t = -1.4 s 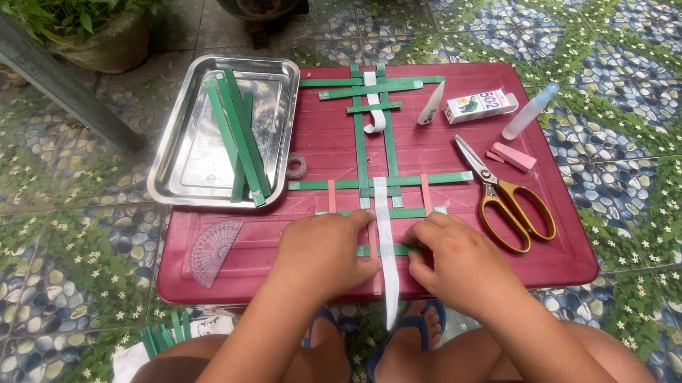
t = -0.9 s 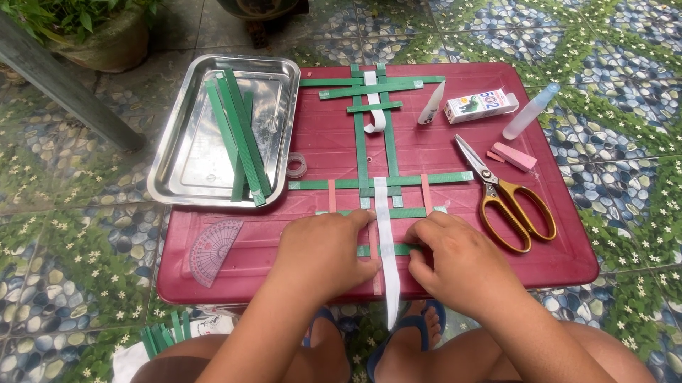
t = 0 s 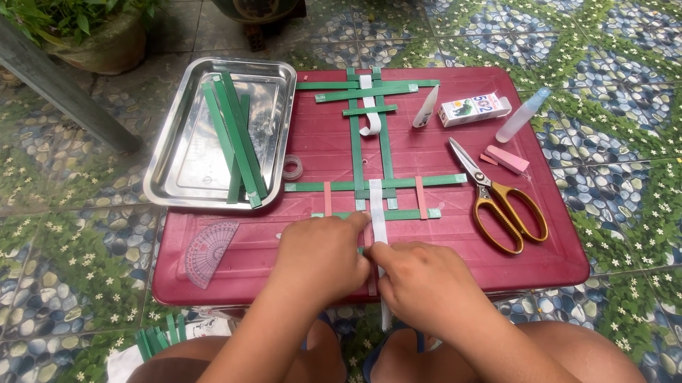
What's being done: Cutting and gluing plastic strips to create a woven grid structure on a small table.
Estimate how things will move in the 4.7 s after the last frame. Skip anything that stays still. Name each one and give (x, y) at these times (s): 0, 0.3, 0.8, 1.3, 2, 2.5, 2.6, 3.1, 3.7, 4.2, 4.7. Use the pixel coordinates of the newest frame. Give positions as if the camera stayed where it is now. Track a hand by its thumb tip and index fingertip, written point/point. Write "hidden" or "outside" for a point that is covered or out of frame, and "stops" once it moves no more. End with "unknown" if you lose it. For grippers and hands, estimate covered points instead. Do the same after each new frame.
left hand: (353, 258)/(358, 227) (354, 252)/(357, 235) (352, 249)/(360, 245) (353, 249)/(365, 209) (360, 260)/(364, 207) (360, 261)/(365, 210) stops

